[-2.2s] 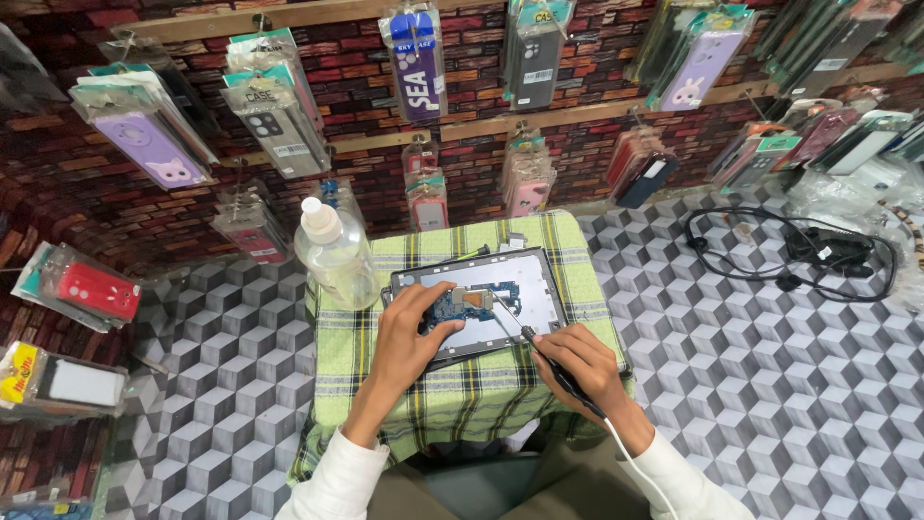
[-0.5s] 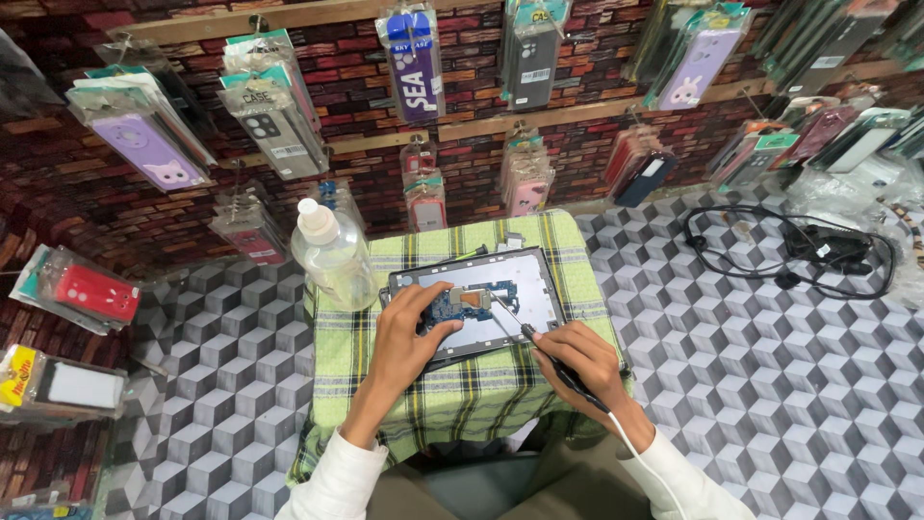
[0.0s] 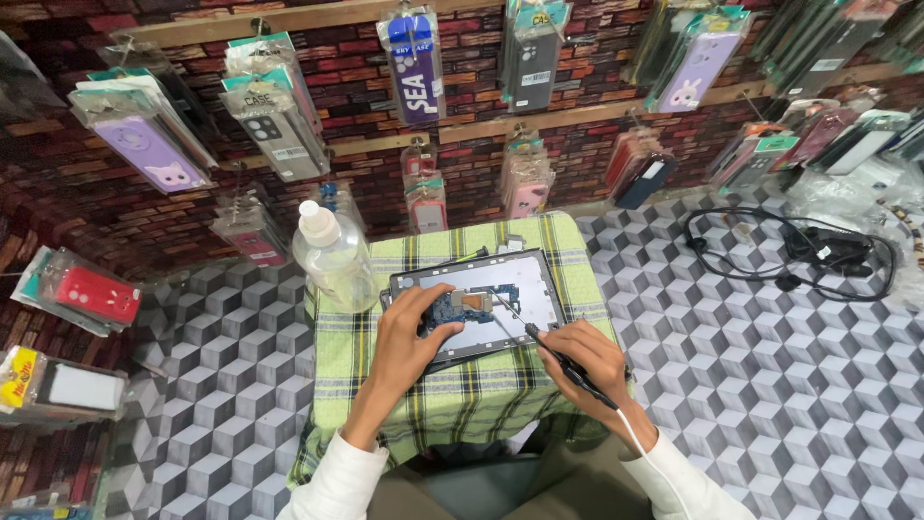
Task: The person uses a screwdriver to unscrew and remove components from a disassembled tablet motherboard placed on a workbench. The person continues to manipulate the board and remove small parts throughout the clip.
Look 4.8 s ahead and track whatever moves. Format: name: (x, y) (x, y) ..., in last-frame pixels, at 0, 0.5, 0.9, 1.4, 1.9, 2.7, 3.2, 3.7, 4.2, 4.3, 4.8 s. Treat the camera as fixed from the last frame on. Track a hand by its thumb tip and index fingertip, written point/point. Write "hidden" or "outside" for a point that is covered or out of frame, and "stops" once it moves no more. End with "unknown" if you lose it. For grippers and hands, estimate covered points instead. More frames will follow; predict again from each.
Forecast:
black corded screwdriver-like soldering iron: (557, 355) (556, 356) (558, 356) (561, 357) (558, 357) (558, 358) (558, 358) (553, 359) (541, 366) stops
right hand: (543, 347)/(547, 338) (541, 348)/(545, 337) (544, 346)/(546, 338) (547, 346)/(549, 339) (545, 347)/(548, 340) (546, 348)/(548, 341) (545, 347)/(546, 339) (540, 351)/(544, 343) (528, 367)/(529, 348) stops

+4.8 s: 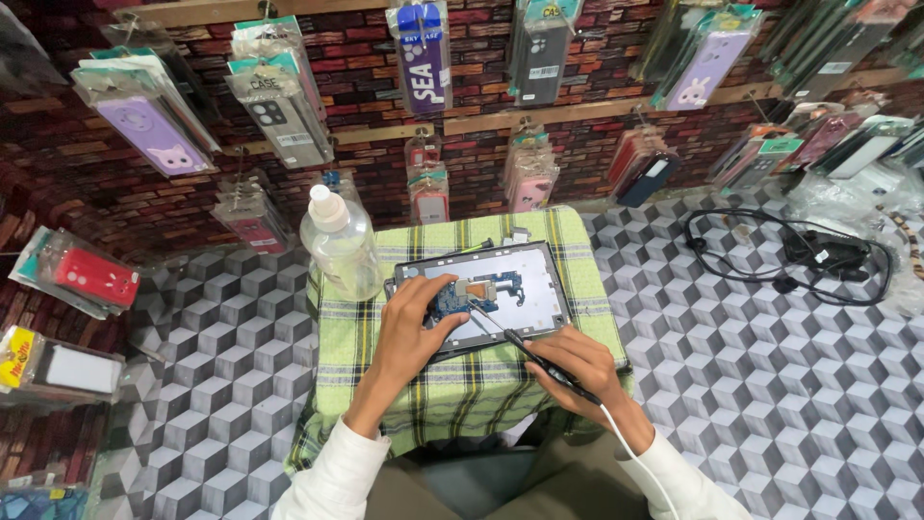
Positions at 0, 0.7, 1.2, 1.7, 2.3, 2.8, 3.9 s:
black corded screwdriver-like soldering iron: (537, 358) (533, 357) (529, 360) (526, 362) (531, 362) (541, 361) (579, 321)
right hand: (529, 362)/(530, 343) (531, 358)/(524, 333) (527, 364)/(518, 336) (524, 369)/(513, 338) (525, 366)/(518, 337) (535, 360)/(532, 336) (583, 330)/(571, 308)

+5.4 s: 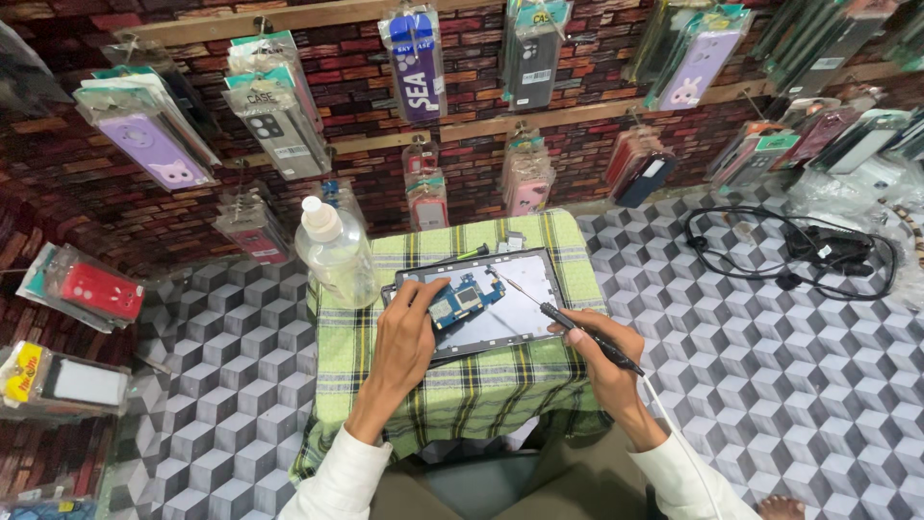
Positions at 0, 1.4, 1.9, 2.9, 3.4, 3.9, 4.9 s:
black corded screwdriver-like soldering iron: (572, 326) (571, 327) (565, 335) (551, 345) stops
left hand: (419, 315)/(444, 280) (458, 321)/(457, 291) stops
right hand: (574, 333)/(563, 312) (571, 334)/(560, 312) (564, 340)/(557, 318) (548, 346)/(545, 325) stops

